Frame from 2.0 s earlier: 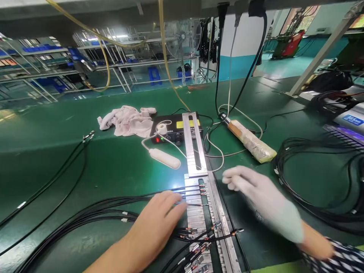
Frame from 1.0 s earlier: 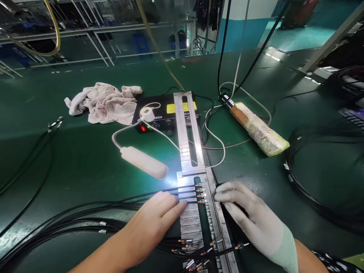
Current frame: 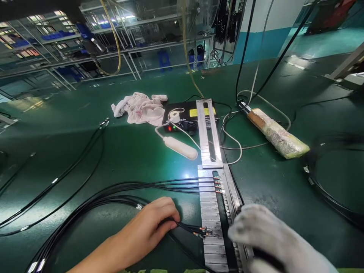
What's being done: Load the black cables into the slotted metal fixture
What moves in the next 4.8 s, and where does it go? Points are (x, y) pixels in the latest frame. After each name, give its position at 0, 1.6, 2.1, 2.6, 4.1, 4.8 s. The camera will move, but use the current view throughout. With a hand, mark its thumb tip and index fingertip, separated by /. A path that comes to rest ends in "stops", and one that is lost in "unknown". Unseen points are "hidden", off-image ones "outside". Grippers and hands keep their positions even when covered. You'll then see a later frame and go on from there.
black cable: hidden hidden hidden (190, 211) (195, 195) (192, 196)
black cable: hidden hidden hidden (195, 223) (195, 214) (193, 208)
bundle of black cables: (114, 200) hidden hidden (99, 207) (124, 197) (124, 197)

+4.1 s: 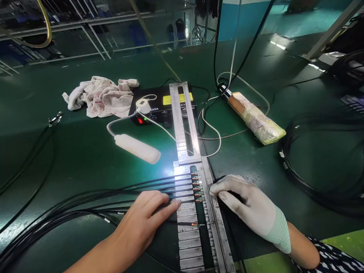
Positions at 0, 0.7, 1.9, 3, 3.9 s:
black cable: (169, 221) (167, 214) (169, 211) (164, 206) (164, 206)
black cable: hidden hidden hidden (154, 237) (164, 222)
left hand: (160, 213)/(180, 203) (163, 225)/(182, 214) (183, 218)/(199, 206) (138, 242)/(152, 233) (167, 234)/(184, 216)
right hand: (220, 191)/(212, 195) (221, 193)/(212, 195) (222, 195)/(212, 196) (230, 199)/(221, 197) (227, 199)/(217, 198)

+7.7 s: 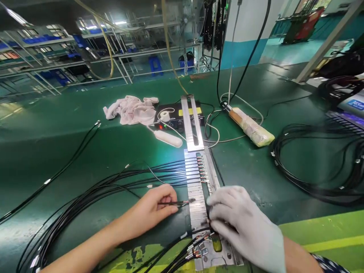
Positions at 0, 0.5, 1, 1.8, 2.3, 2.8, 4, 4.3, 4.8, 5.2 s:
black cable: (169, 203) (178, 190) (183, 184) (177, 186) (175, 184) (175, 184) hidden hidden hidden hidden
black cable: hidden (184, 206) (184, 206) (184, 206) (181, 214) (178, 210) (182, 197) (180, 197) (180, 193) (174, 189)
left hand: (177, 207)/(174, 209) (183, 193)/(192, 191) (190, 190)/(198, 186) (179, 200)/(190, 188) (185, 212)/(189, 213) (166, 229)/(169, 211) (177, 196)/(196, 191) (175, 198)/(193, 190) (196, 194)/(207, 188) (168, 234)/(178, 217)
right hand: (211, 223)/(212, 229) (220, 177)/(216, 181) (220, 176)/(216, 179) (221, 180)/(218, 184) (200, 205)/(198, 201) (206, 195)/(205, 198) (221, 179)/(217, 176) stops

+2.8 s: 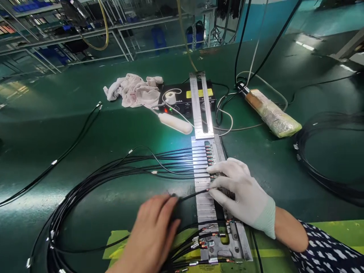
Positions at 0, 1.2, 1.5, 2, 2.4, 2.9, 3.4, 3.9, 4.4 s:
black cable: (182, 199) (187, 186) (184, 186) (185, 181) (179, 177) stops
black cable: hidden hidden hidden hidden (178, 205) (186, 203) (189, 198) (188, 194) (182, 188)
left hand: (170, 218)/(173, 200) (182, 186)/(203, 182) (180, 187)/(199, 181) (203, 185)/(214, 180) (173, 224)/(183, 208) (189, 214)/(204, 206) (216, 204)/(227, 197) (209, 201)/(225, 190) (186, 196)/(196, 189)
right hand: (214, 188)/(213, 190) (231, 171)/(227, 167) (230, 170)/(226, 167) (230, 170)/(226, 167) (231, 170)/(226, 168) (225, 193)/(220, 192) (229, 183)/(229, 196) (227, 185)/(232, 195) (228, 176)/(225, 178)

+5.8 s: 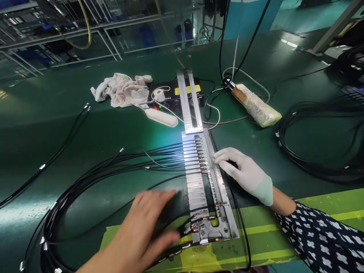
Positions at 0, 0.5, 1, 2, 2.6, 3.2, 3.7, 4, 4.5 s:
bundle of black cables: (68, 197) (36, 221) (48, 229) (29, 231) (71, 187) stops
black cable: hidden (134, 231) (134, 231) (134, 231) (167, 194) (175, 178) (177, 177) (177, 178) (172, 181)
left hand: (174, 231)/(175, 195) (138, 221)/(141, 218) (101, 249)/(98, 237) (87, 231)/(93, 233) (168, 199)/(174, 193) (184, 180)/(195, 176) (183, 180)/(197, 176) (184, 182)/(196, 177) (177, 195)/(189, 183)
right hand: (220, 162)/(216, 166) (218, 163)/(215, 166) (218, 165)/(215, 166) (197, 185)/(189, 184) (223, 205)/(216, 203) (221, 162)/(215, 163) stops

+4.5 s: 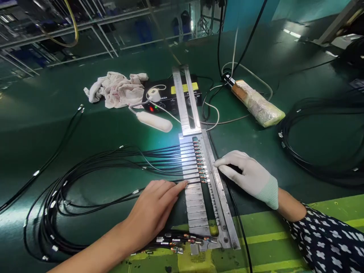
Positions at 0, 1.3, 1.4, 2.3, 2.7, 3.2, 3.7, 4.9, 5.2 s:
black cable: hidden hidden hidden hidden (169, 225) (152, 224) (165, 218) (179, 195) (178, 195)
left hand: (174, 203)/(187, 190) (175, 195)/(188, 189) (173, 195)/(188, 188) (172, 198)/(190, 187) (163, 216)/(176, 203) (144, 231)/(149, 227) (166, 220)/(168, 221) (172, 201)/(192, 193) (170, 204)/(189, 193)

